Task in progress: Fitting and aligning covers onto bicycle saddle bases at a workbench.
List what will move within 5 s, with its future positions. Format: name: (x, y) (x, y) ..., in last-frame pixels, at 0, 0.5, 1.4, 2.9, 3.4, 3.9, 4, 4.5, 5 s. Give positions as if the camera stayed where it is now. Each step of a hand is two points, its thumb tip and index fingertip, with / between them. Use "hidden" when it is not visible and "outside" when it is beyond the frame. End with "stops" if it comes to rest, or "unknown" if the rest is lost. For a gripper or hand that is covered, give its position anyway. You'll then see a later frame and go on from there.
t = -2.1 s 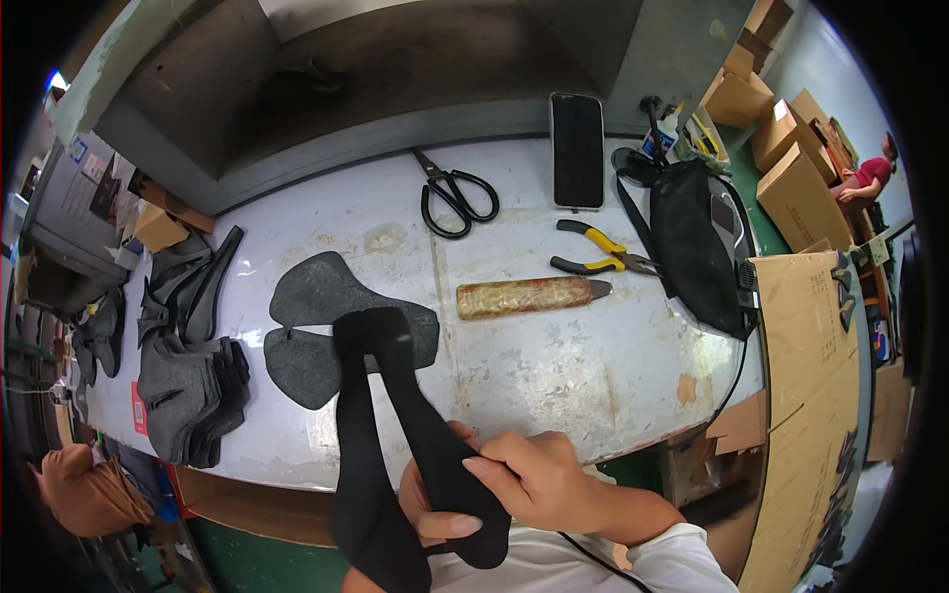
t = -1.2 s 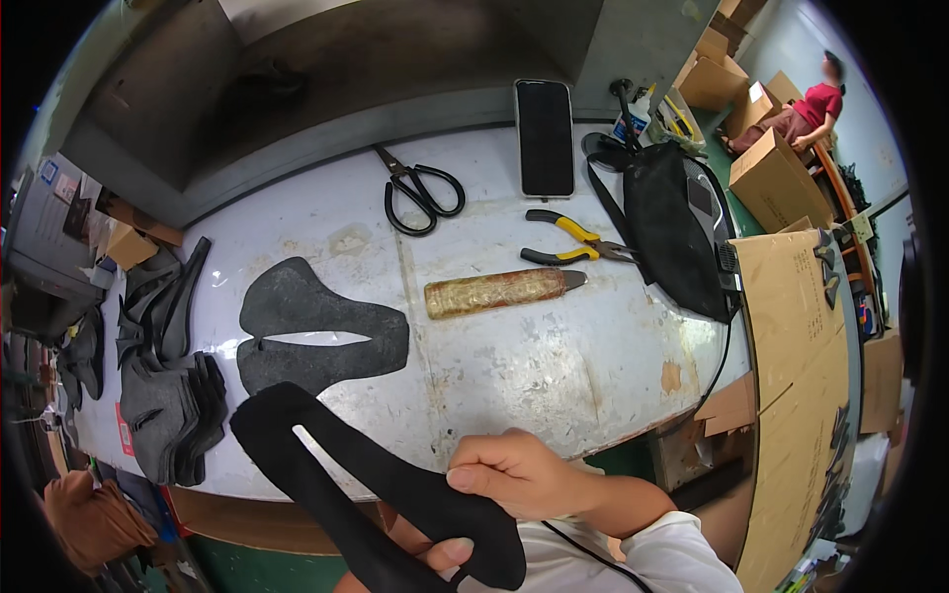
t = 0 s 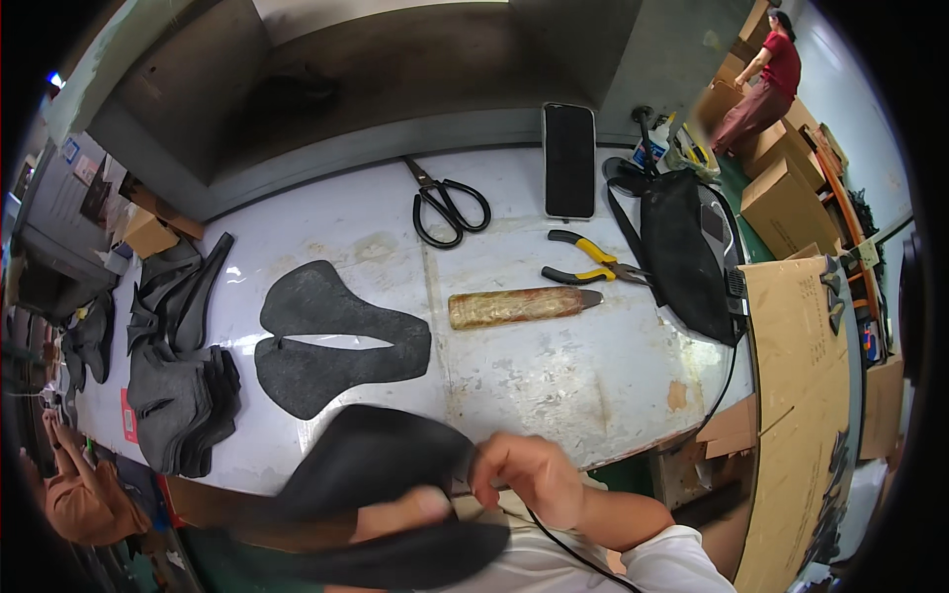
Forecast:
black covered bicycle saddle: (371, 497) (408, 518) (457, 536) (438, 496) (461, 498) (402, 423) (349, 421) (356, 423) (482, 538)
left hand: (425, 482)/(444, 476) (338, 447)/(441, 458) (457, 481)/(474, 426) (417, 469)/(419, 442) (411, 469)/(432, 438) (460, 493)/(456, 459) (431, 478)/(417, 443) (409, 482)/(382, 437) (428, 481)/(452, 463)
right hand: (550, 467)/(479, 490) (459, 476)/(482, 474) (486, 447)/(491, 461) (493, 510)/(538, 514) (512, 505)/(528, 529) (529, 459)/(520, 440) (521, 482)/(516, 452) (487, 501)/(524, 467) (538, 448)/(548, 396)

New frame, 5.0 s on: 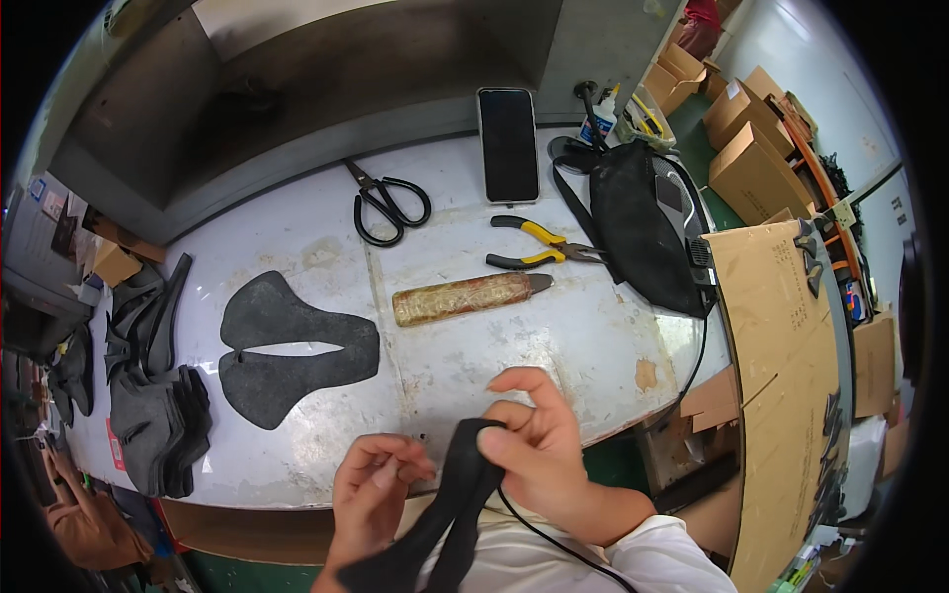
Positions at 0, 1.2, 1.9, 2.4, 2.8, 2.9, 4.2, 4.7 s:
black covered bicycle saddle: (437, 534) (457, 512) (488, 514) (408, 167) (385, 47) stops
black covered bicycle saddle: (240, 107) (240, 107) (240, 107) (240, 107) (240, 107) (240, 107) (445, 498) (459, 503)
left hand: (384, 478)/(408, 460) (422, 451)/(429, 454) (442, 451)/(450, 450) (342, 128)/(333, 91) (387, 145)/(393, 115) (391, 118)/(390, 103) (454, 490)/(449, 468) (451, 498)/(448, 492)
right hand: (486, 440)/(495, 386) (444, 449)/(475, 458) (490, 431)/(491, 453) (554, 434)/(550, 431) (553, 435)/(553, 436) (551, 435)/(553, 435) (441, 474)/(458, 455) (449, 450)/(455, 470)

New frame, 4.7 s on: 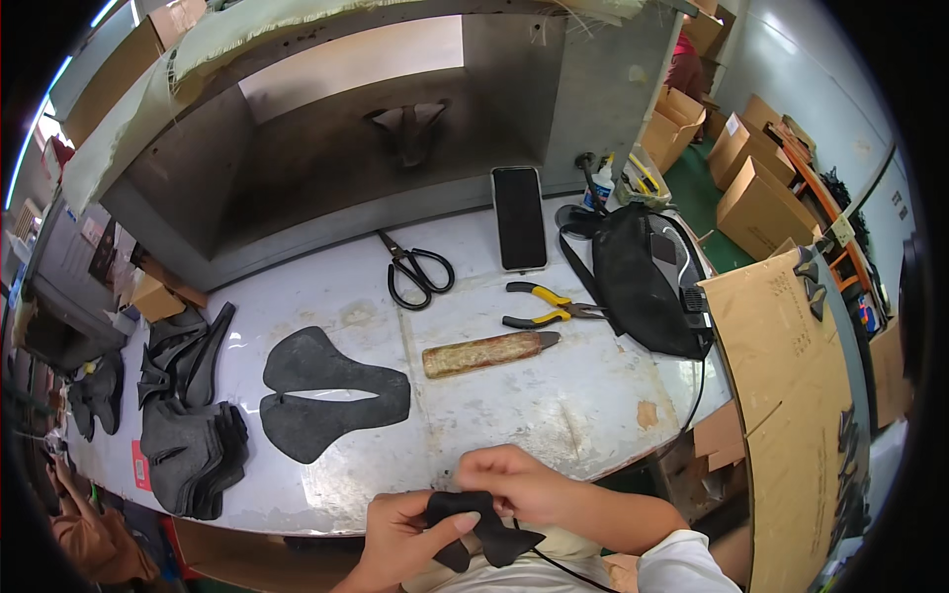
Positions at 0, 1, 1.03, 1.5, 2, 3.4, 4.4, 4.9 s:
black covered bicycle saddle: (477, 531) (484, 545) (486, 542) (489, 541) (475, 537) (470, 529) (474, 537) (430, 486)
left hand: (471, 518)/(469, 514) (439, 496)/(441, 481) (437, 492)/(439, 477) (439, 490)/(435, 477) (432, 480)/(426, 469) (440, 499)/(441, 492) (450, 492)/(467, 505) (426, 484)/(419, 479)
right hand: (470, 478)/(475, 496) (474, 488)/(480, 506) (478, 487)/(482, 509) (468, 492)/(479, 523) (465, 536)/(482, 542) (472, 510)/(468, 499) (490, 468)/(475, 468) (458, 508)/(434, 465)

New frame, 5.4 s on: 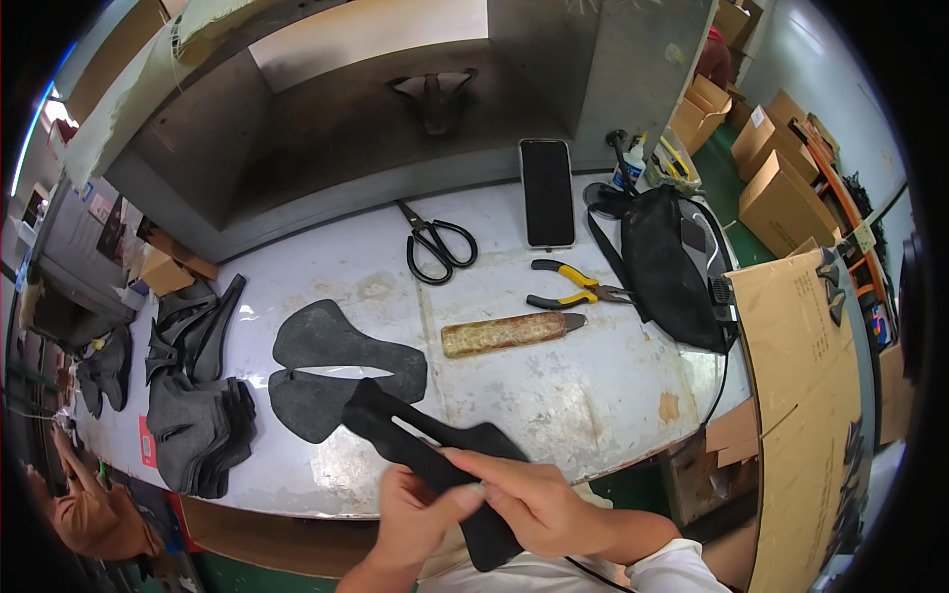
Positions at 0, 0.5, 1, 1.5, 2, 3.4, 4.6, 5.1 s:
black covered bicycle saddle: (449, 460) (443, 443) (418, 479) (409, 531) (419, 532) (483, 506) (516, 471) (494, 486)
left hand: (470, 492)/(464, 465) (498, 520)/(500, 509) (458, 497)/(439, 469) (455, 544)/(440, 508) (463, 516)/(465, 492) (447, 481)/(462, 460) (475, 482)/(464, 495) (461, 482)/(461, 489)
right hand: (486, 492)/(456, 449) (499, 464)/(470, 434) (485, 474)/(483, 426) (487, 492)/(500, 494) (487, 462)/(489, 482) (549, 463)/(534, 481) (493, 512)/(497, 459) (498, 510)/(487, 460)

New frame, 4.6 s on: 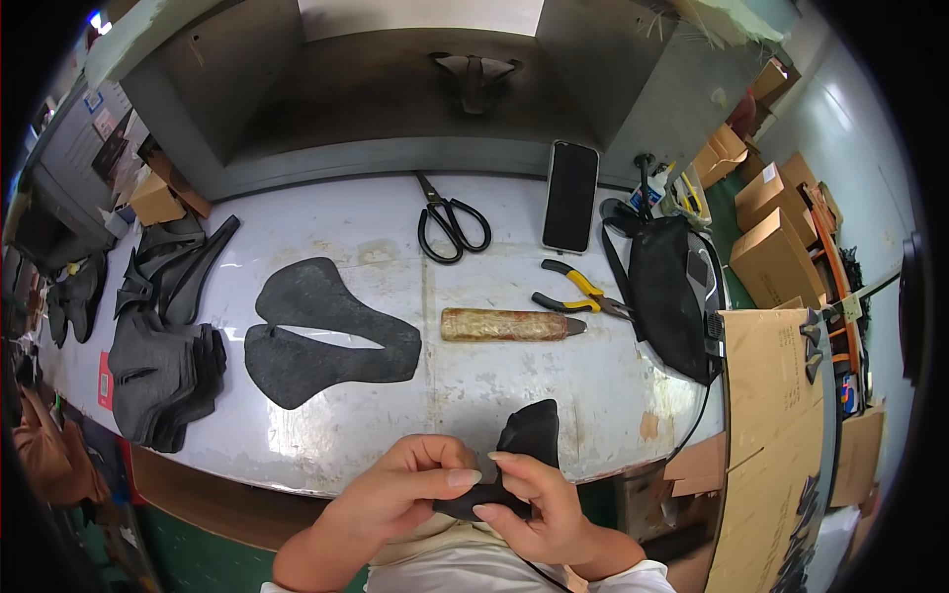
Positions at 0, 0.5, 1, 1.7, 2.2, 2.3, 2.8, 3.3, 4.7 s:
black covered bicycle saddle: (512, 467) (485, 480) (476, 492) (488, 466) (493, 455) (495, 448) (427, 479) hidden (899, 341)
left hand: (469, 473)/(454, 486) (454, 472)/(450, 479) (443, 464)/(443, 486) (458, 465)/(446, 482) (501, 486)/(485, 439) (517, 520)/(483, 429) (452, 535)/(437, 499) (315, 529)/(309, 521) (516, 553)/(502, 538)
right hand: (479, 507)/(496, 452) (485, 506)/(480, 453) (489, 491)/(497, 417) (503, 457)/(521, 381) (517, 426)/(533, 363) (520, 416)/(527, 361) (459, 482)/(449, 403) (568, 503)/(539, 456) (813, 455)/(807, 465)

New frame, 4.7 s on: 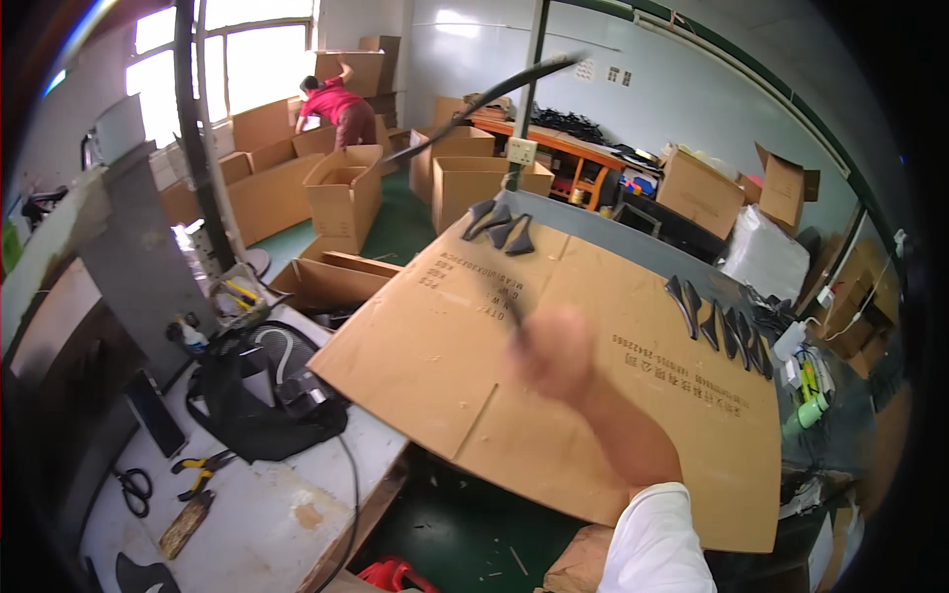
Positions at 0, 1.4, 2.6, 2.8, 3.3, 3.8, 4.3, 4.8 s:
dark saddle cover with narrow slit: (144, 575) (144, 575) (146, 585) (144, 586) hidden hidden outside outside
right hand: (517, 351)/(528, 364) outside outside outside outside/(168, 579) outside/(160, 582) outside outside

